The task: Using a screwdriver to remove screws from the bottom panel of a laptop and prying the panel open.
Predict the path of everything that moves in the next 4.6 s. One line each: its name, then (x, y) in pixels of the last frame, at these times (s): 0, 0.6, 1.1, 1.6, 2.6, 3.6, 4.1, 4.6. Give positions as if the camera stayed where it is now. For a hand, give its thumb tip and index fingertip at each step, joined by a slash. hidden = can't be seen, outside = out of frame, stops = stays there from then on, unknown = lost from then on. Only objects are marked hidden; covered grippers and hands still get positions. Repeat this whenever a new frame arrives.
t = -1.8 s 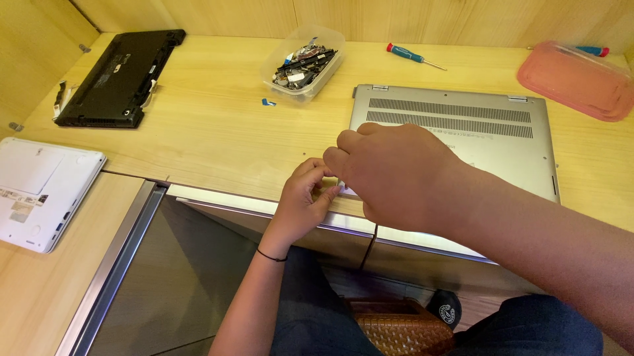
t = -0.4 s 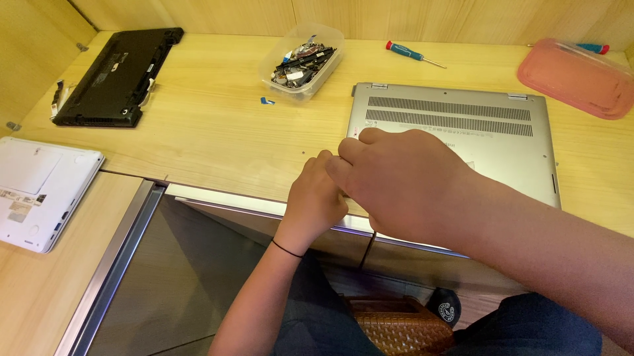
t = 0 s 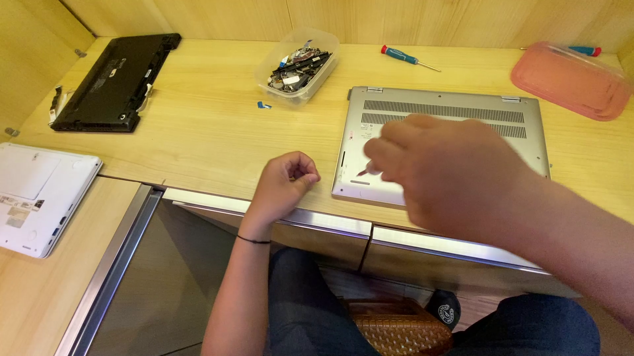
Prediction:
red-handled screwdriver: (371, 168) (581, 93) (632, 125) outside (629, 59) (592, 71) (579, 86) (577, 78)
silver laptop: (442, 151) (442, 151) (442, 151) (442, 151) (433, 155) (436, 184) stops
tiny dark screw: hidden (303, 137) hidden hidden (297, 150) stops
left hand: (316, 176)/(316, 175) (299, 149)/(304, 131) (304, 144)/(307, 138) (301, 147)/(301, 143) (500, 114)/(480, 86) (514, 149)/(514, 118) (509, 146)/(512, 105) (584, 101)/(561, 91)
right hand: (400, 178)/(390, 166) (627, 102)/(613, 97) outside outside (629, 43)/outside (588, 59)/(603, 37) (588, 90)/(585, 88) (599, 63)/(605, 63)

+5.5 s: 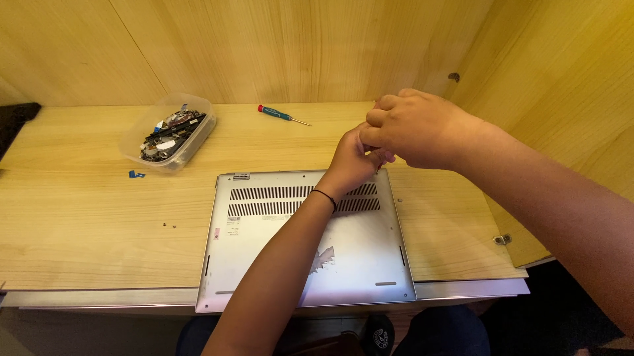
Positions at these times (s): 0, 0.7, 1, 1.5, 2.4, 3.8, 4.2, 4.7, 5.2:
red-handled screwdriver: (386, 153) (383, 159) (389, 139) (391, 135) (390, 146) (387, 145) (384, 155) (381, 148) (384, 154)
right hand: (405, 149)/(382, 140) (399, 153)/(381, 144) (386, 130)/(402, 126) (396, 136)/(396, 125) (407, 141)/(398, 129) (398, 129)/(403, 124) (392, 140)/(393, 122) (388, 153)/(386, 133) (402, 148)/(385, 136)

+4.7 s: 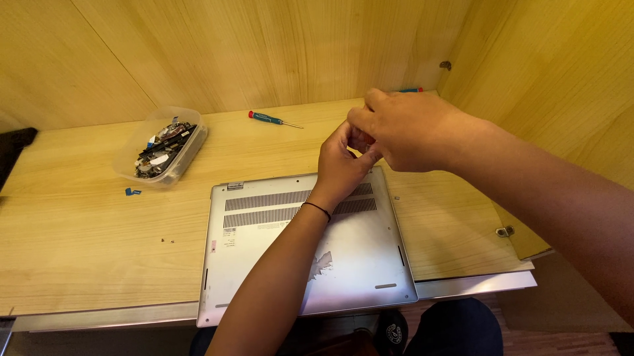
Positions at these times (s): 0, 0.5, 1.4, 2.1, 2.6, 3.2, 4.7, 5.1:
red-handled screwdriver: (369, 146) (372, 152) hidden (332, 133) (307, 131) (305, 135) (288, 161) (284, 169)
left hand: (379, 148)/(367, 144) (379, 148)/(376, 140) (372, 155)/(369, 143) (253, 158)/(260, 148) (279, 202)/(287, 181) (279, 203)/(288, 182) (298, 156)/(298, 144) (297, 163)/(294, 153)
right hand: (375, 151)/(372, 130) (389, 145)/(371, 134) (389, 154)/(362, 146) (331, 124)/(332, 106) (303, 126)/(300, 113) (301, 129)/(298, 116) (299, 158)/(274, 143) (291, 159)/(275, 145)

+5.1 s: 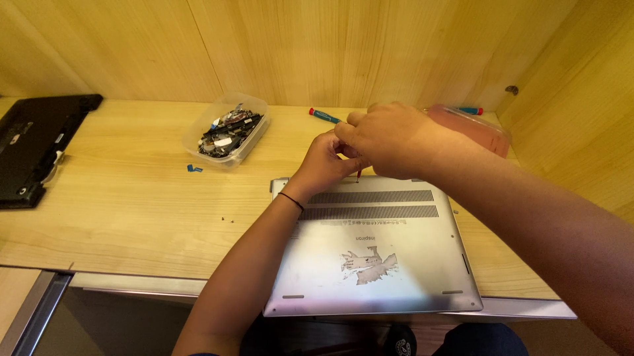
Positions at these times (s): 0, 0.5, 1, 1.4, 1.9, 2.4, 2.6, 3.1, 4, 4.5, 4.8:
red-handled screwdriver: (360, 166) (359, 162) (358, 165) (366, 157) (363, 157) (362, 158) (366, 157) (359, 159) (420, 145) (486, 182) (482, 173)
tiny dark screw: (360, 180) (360, 180) (360, 180) (360, 180) (360, 180) (360, 180) (360, 180) (360, 180) (340, 152) (234, 192) hidden
left hand: (368, 163)/(367, 153) (369, 167)/(366, 162) (364, 157)/(358, 149) (366, 153)/(368, 149) (370, 160)/(365, 153) (372, 163)/(366, 152) (365, 156)/(367, 155) (372, 163)/(364, 153) (336, 155)/(335, 151) (233, 193)/(235, 197) (231, 203)/(233, 196)
right hand: (374, 157)/(360, 142) (359, 148)/(375, 144) (376, 158)/(354, 147) (390, 151)/(370, 139) (373, 152)/(367, 143) (363, 149)/(373, 139) (378, 153)/(368, 146) (384, 160)/(366, 151) (438, 142)/(437, 128) (499, 166)/(497, 157) (498, 163)/(493, 154)

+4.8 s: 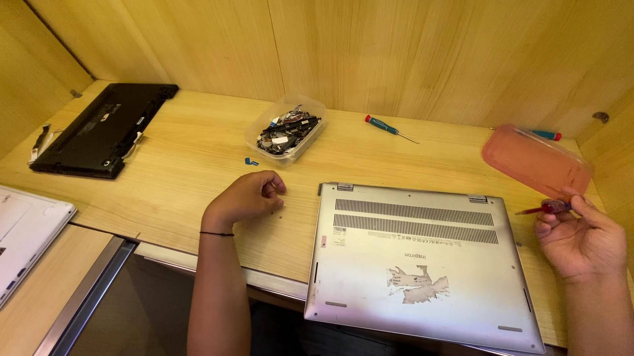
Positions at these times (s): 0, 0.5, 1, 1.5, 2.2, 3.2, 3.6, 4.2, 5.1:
red-handled screwdriver: (553, 207) (382, 153) (357, 151) (330, 158) (347, 149) (352, 154) (331, 158) (326, 158) (338, 159)
left hand: (279, 200)/(282, 193) (318, 198)/(325, 180) (322, 201)/(327, 185) (321, 201)/(325, 186) (319, 196)/(324, 185) (319, 197)/(326, 185) (332, 165)/(340, 155) (338, 169)/(333, 162) (347, 163)/(344, 154)
right hand: (574, 198)/(569, 187) (381, 147)/(395, 120) (352, 149)/(361, 124) (320, 128)/(341, 133) (360, 141)/(354, 145) (358, 143)/(363, 147) (342, 154)/(330, 153) (334, 156)/(326, 154) (347, 153)/(339, 140)

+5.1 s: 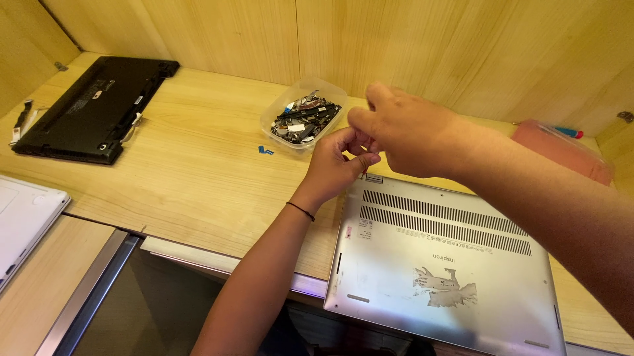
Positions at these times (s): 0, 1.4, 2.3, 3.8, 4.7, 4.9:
right hand: (383, 146)/(374, 131) (384, 145)/(381, 134) (376, 153)/(373, 132) (378, 112)/(400, 120) (383, 149)/(370, 139) (365, 157)/(370, 130)

